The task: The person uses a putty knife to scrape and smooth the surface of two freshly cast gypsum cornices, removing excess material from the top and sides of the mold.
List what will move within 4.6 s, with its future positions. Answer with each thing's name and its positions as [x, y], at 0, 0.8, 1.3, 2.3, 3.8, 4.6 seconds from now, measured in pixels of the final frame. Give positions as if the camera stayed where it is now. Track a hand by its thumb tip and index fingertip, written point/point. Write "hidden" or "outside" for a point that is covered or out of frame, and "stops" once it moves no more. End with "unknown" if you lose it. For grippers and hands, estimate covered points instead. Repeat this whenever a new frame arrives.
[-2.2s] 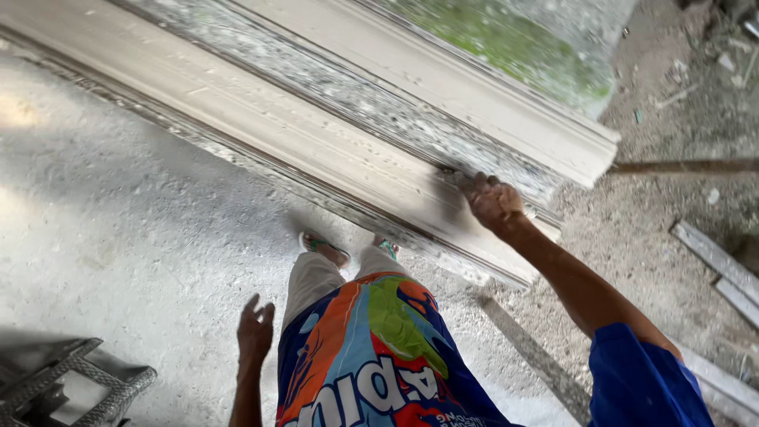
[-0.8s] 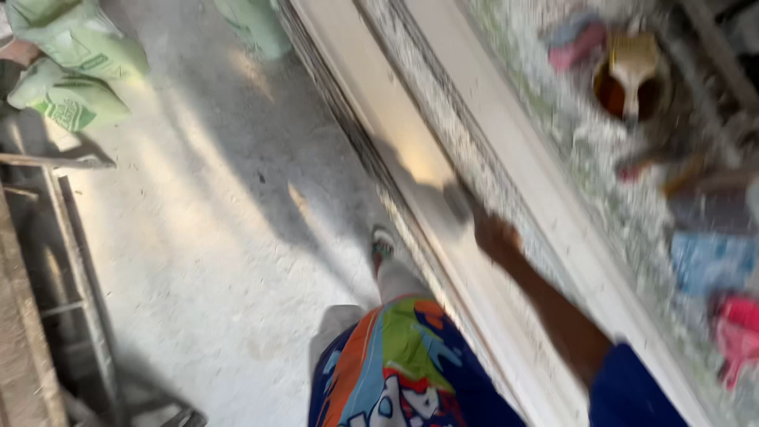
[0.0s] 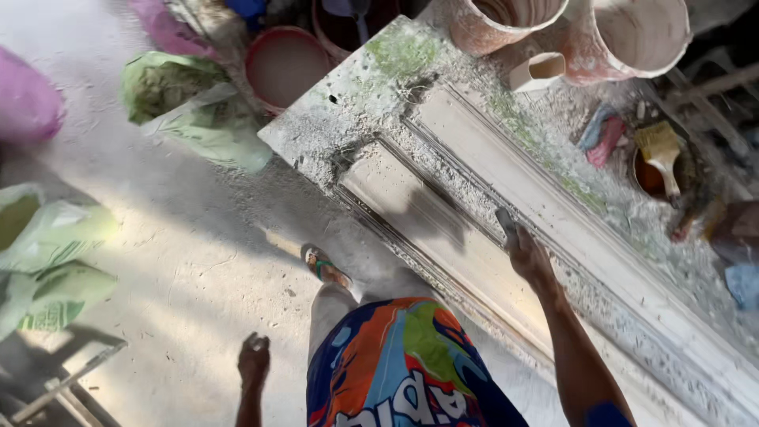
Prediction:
metal putty knife: [508, 225] [430, 128] [426, 128] [447, 136] [342, 116] [271, 134]
left hand: [268, 336]/[260, 331] [255, 277]/[245, 274] [246, 233]/[235, 230] [247, 253]/[238, 253] [295, 78]/[302, 98] [281, 109]/[284, 127]
right hand: [509, 246]/[505, 227] [440, 147]/[423, 123] [438, 149]/[425, 133] [451, 144]/[449, 138] [339, 122]/[346, 128] [276, 135]/[277, 147]

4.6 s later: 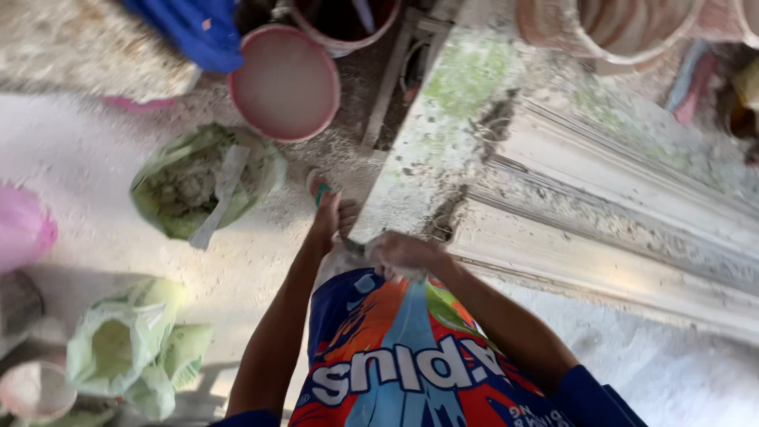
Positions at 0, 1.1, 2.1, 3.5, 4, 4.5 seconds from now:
metal putty knife: [362, 250] [601, 206] [558, 192] [703, 241] [631, 218] outside
left hand: [340, 197]/[341, 202] [377, 154]/[360, 139] [445, 115]/[447, 96] [597, 148]/[584, 113] [607, 149]/[585, 112] unknown
right hand: [373, 256]/[370, 257] [631, 207]/[623, 201] [569, 191]/[583, 192] [730, 240]/[704, 239] [652, 217]/[637, 214] [750, 271]/outside

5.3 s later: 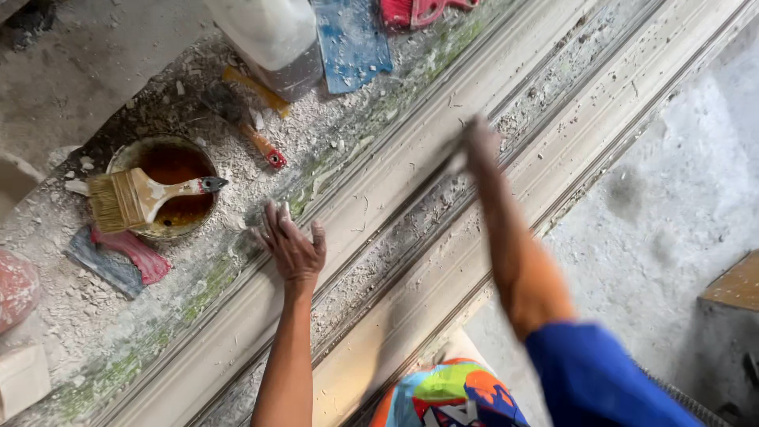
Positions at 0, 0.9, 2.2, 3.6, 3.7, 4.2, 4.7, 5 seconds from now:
metal putty knife: [463, 152] [607, 23] [594, 24] outside outside outside outside [630, 1]
left hand: [320, 227]/[285, 209] [315, 224]/[280, 217] [473, 80]/[441, 65] outside outside outside outside outside
right hand: [463, 123]/[459, 133] [588, 29]/[581, 17] [596, 10]/[589, 29] outside outside outside outside outside/[625, 5]

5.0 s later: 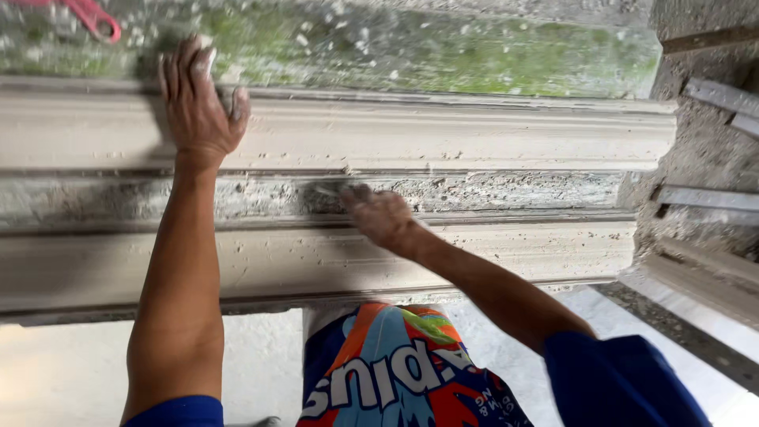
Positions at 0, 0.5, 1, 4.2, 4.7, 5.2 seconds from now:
metal putty knife: [344, 193] [338, 175] [426, 178] outside outside outside
right hand: [364, 215]/[339, 192] [356, 200]/[347, 183] [440, 198]/[444, 198] outside outside outside

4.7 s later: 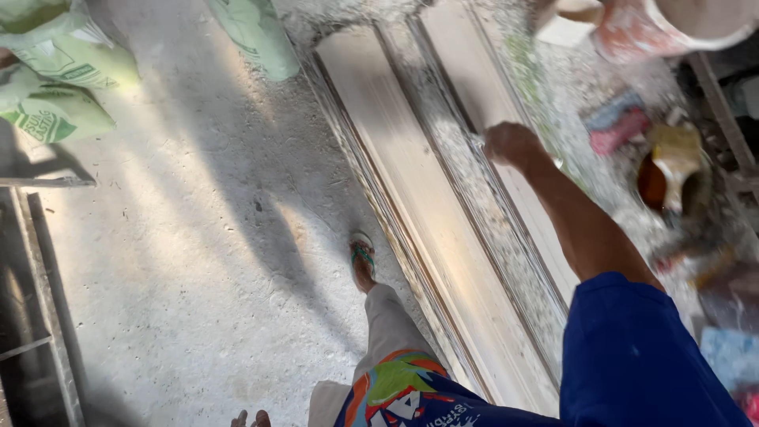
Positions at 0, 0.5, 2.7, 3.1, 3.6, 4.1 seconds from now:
metal putty knife: [482, 141] [623, 362] outside outside outside outside
right hand: [486, 149]/[490, 150] [623, 368]/[627, 360] outside outside outside outside

